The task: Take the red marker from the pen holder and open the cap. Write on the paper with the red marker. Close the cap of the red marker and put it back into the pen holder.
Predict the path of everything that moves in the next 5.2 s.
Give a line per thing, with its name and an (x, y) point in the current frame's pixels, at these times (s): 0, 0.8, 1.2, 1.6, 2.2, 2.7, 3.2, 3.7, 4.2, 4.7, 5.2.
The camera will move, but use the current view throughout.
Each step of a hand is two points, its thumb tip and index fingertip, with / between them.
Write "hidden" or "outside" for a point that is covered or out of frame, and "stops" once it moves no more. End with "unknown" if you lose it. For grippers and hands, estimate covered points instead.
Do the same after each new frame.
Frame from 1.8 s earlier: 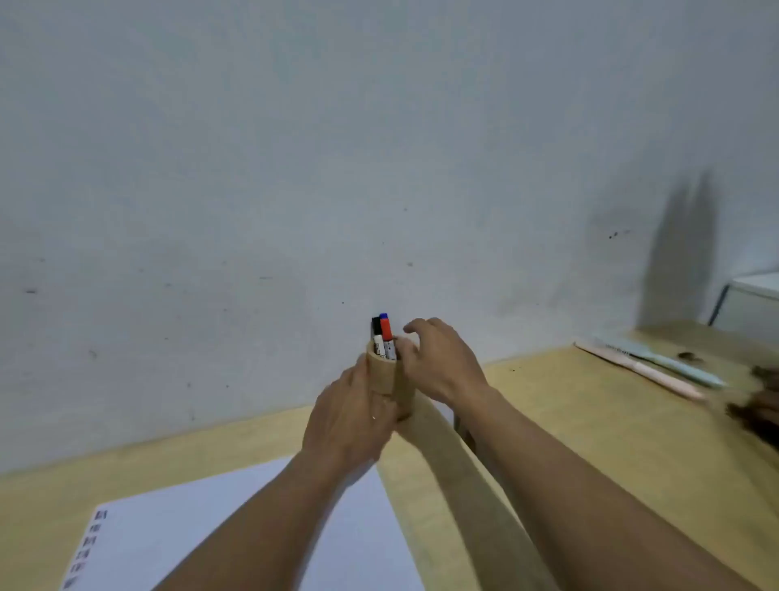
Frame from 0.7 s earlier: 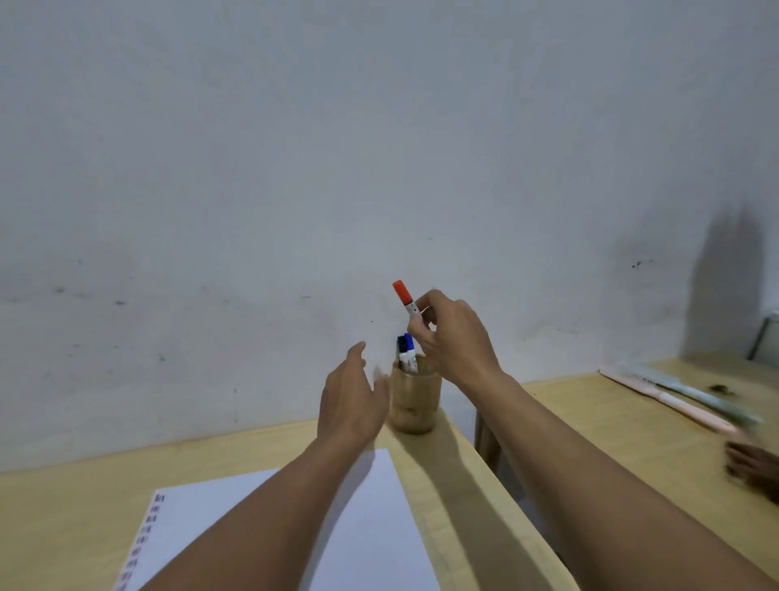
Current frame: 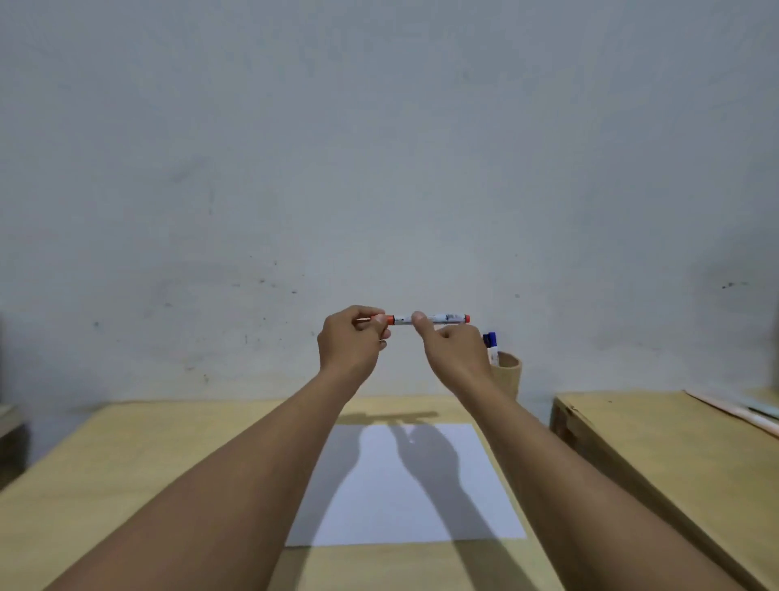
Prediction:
red marker: (428, 319) (384, 355) (374, 401) (360, 419) (330, 430) (328, 452) (325, 454) (345, 437) (360, 411) (390, 375) (388, 367)
red marker cap: (388, 320) (301, 398) (278, 427) (276, 432) (276, 432) (276, 432) (276, 432) (276, 432) (292, 422) (341, 381) (352, 362)
left hand: (379, 317)/(386, 318) (296, 391)/(294, 391) (271, 434)/(282, 431) (269, 433)/(271, 408) (268, 480)/(271, 451) (267, 482)/(270, 450) (268, 482)/(271, 450) (271, 432)/(266, 401) (284, 411)/(293, 412) (334, 372)/(340, 376) (346, 353)/(353, 352)
right hand: (419, 311)/(435, 352) (358, 358)/(354, 362) (347, 402)/(344, 409) (338, 421)/(332, 431) (305, 443)/(302, 455) (301, 473)/(312, 493) (300, 478)/(314, 493) (311, 450)/(318, 462) (337, 414)/(335, 422) (375, 373)/(367, 380) (394, 363)/(385, 362)

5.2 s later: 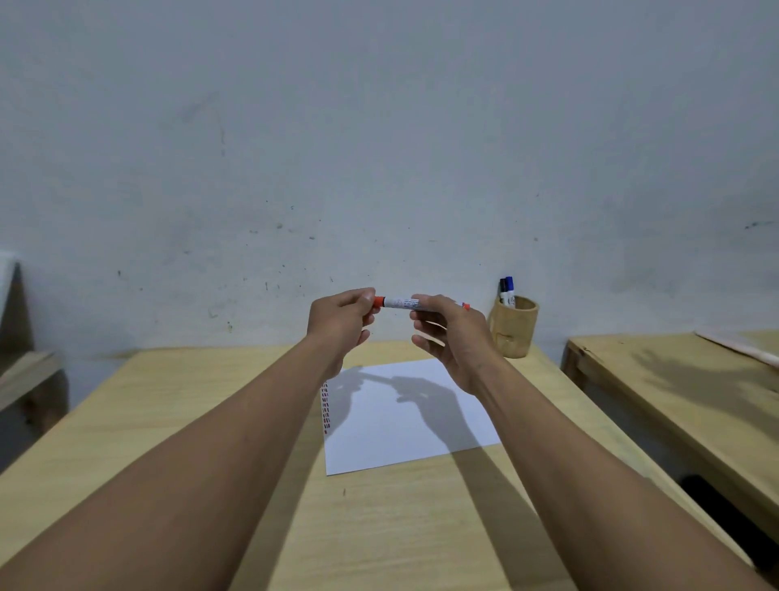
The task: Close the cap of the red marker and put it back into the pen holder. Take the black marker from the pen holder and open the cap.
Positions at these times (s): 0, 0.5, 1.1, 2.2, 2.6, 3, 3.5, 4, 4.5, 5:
red marker: (414, 305) (426, 325) (528, 268) hidden hidden hidden hidden hidden (519, 303) (519, 303)
red marker cap: (377, 301) (411, 291) (528, 241) (521, 286) stops
black marker: (504, 299) (504, 299) (504, 299) hidden hidden (505, 294) (510, 252) (446, 272) (420, 268) (417, 277)
black marker cap: (503, 285) (503, 285) (503, 285) (503, 285) (503, 285) (502, 285) (503, 233) (432, 266) (391, 270) (369, 281)
left hand: (372, 292)/(379, 292) (405, 274)/(412, 264) (511, 314)/(482, 299) (507, 343)/(500, 318) (501, 342)/(500, 316) (512, 339)/(501, 317) (494, 314)/(474, 292) (431, 259)/(435, 259) (383, 267)/(390, 270) (362, 280)/(368, 285)
right hand: (420, 300)/(410, 300) (416, 319)/(415, 322) (524, 262)/(525, 263) (505, 291)/(518, 296) (512, 294)/(522, 295) (512, 300)/(519, 300) (508, 247)/(510, 251) (449, 275)/(445, 277) (418, 266)/(421, 258) (383, 275)/(378, 283)

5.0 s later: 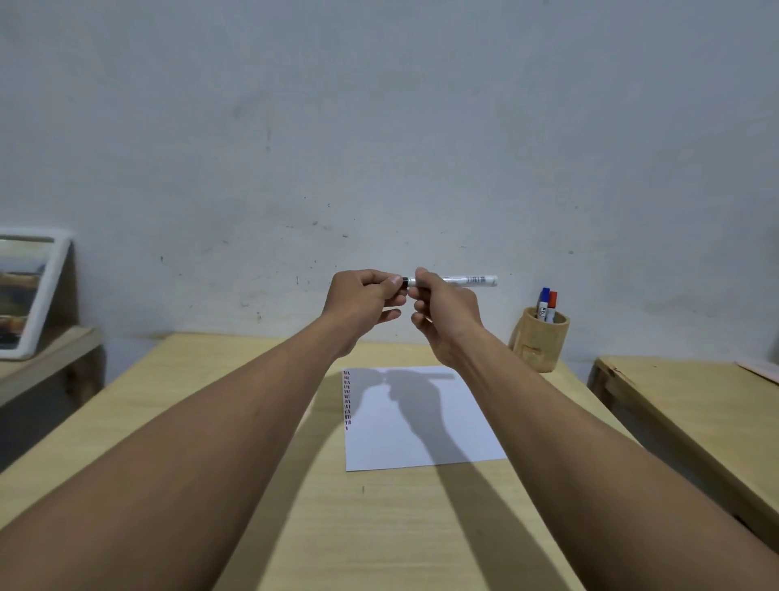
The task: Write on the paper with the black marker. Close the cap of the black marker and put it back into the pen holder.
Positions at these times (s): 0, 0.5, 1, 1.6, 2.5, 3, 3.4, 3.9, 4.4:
black marker: (450, 281) (439, 305) (409, 335) (380, 382) (378, 387) (395, 371) (421, 344) (450, 322) (454, 326)
black marker cap: (402, 283) (352, 325) (342, 355) (330, 388) (330, 388) (330, 388) (349, 358) (397, 327) (406, 320)
left hand: (395, 281)/(401, 286) (351, 313)/(350, 328) (319, 389)/(316, 402) (324, 410)/(317, 389) (326, 412)/(319, 386) (333, 383)/(328, 359) (340, 353)/(349, 357) (390, 322)/(396, 326) (404, 312)/(408, 317)
right hand: (417, 277)/(411, 285) (409, 299)/(405, 309) (383, 336)/(378, 348) (357, 396)/(365, 406) (356, 406)/(370, 415) (365, 380)/(372, 387) (402, 345)/(394, 353) (425, 316)/(419, 325) (425, 316)/(424, 322)

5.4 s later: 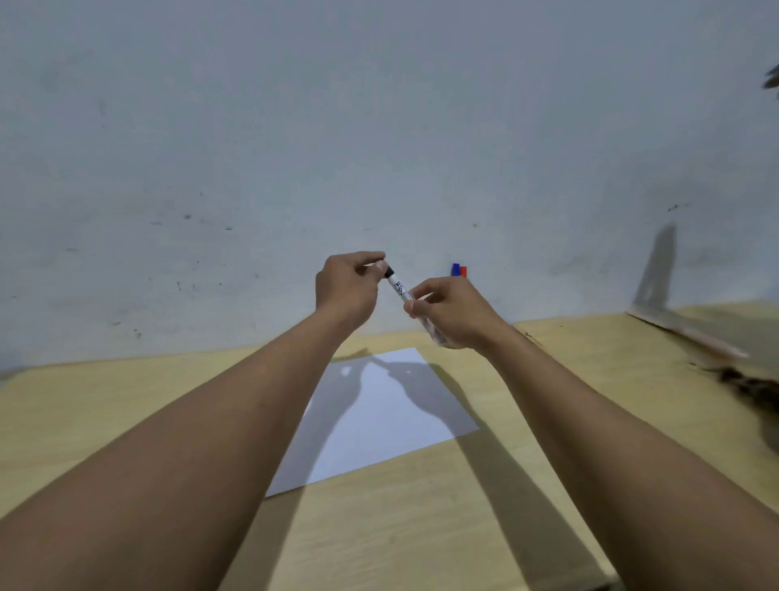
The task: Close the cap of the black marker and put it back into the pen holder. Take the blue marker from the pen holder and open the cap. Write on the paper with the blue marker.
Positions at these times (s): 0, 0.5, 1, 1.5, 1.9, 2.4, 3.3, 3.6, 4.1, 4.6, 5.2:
black marker: (413, 305) (467, 258) (447, 288) stops
black marker cap: (387, 271) (476, 228) (446, 274) stops
blue marker: (454, 287) (454, 287) (454, 287) (454, 287) (455, 289) (459, 272) (363, 232) (371, 240) (317, 269) (305, 320) (293, 387)
blue marker cap: (455, 269) (455, 269) (455, 269) (455, 269) (454, 271) (459, 245) (339, 230) (316, 237) (234, 313) (224, 404) (219, 399)
left hand: (381, 261)/(388, 257) (458, 328)/(425, 303) (463, 326)/(444, 311) (465, 326)/(445, 309) (467, 324)/(445, 310) (447, 311)/(419, 286) (330, 228)/(333, 227) (307, 235)/(315, 235) (234, 310)/(226, 306) (212, 397)/(224, 387) (219, 432)/(209, 408)
right hand: (407, 303)/(407, 305) (467, 257)/(469, 252) (472, 274)/(467, 274) (453, 267)/(455, 269) (453, 275)/(454, 274) (460, 249)/(460, 246) (371, 222)/(393, 262) (338, 228)/(333, 242) (285, 273)/(279, 278) (265, 335)/(266, 343) (258, 414)/(275, 427)

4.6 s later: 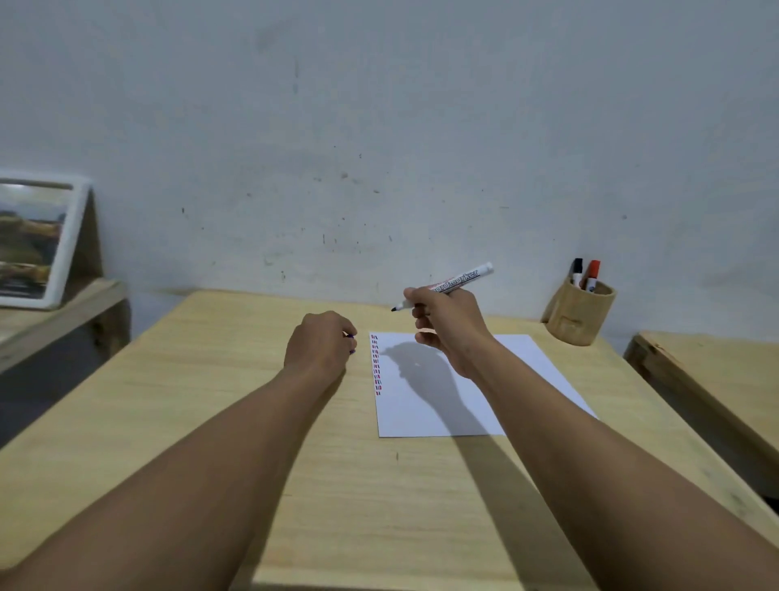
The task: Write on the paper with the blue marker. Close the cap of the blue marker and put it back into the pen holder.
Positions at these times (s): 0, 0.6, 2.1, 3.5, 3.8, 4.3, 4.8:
blue marker: (444, 286) (420, 347) (442, 330) (483, 278) (529, 286) (611, 246) (584, 278)
blue marker cap: (352, 350) (351, 345) (349, 341) (449, 249) (510, 246) (614, 208) (584, 256)
left hand: (345, 342)/(353, 335) (351, 373)/(339, 351) (343, 348)/(352, 347) (441, 242)/(442, 235) (507, 231)/(510, 222) (583, 310)/(550, 285) (576, 324)/(567, 309)
right hand: (407, 294)/(406, 301) (389, 365)/(401, 380) (412, 332)/(408, 346) (492, 282)/(485, 285) (525, 280)/(520, 288) (613, 246)/(613, 244) (595, 283)/(590, 278)

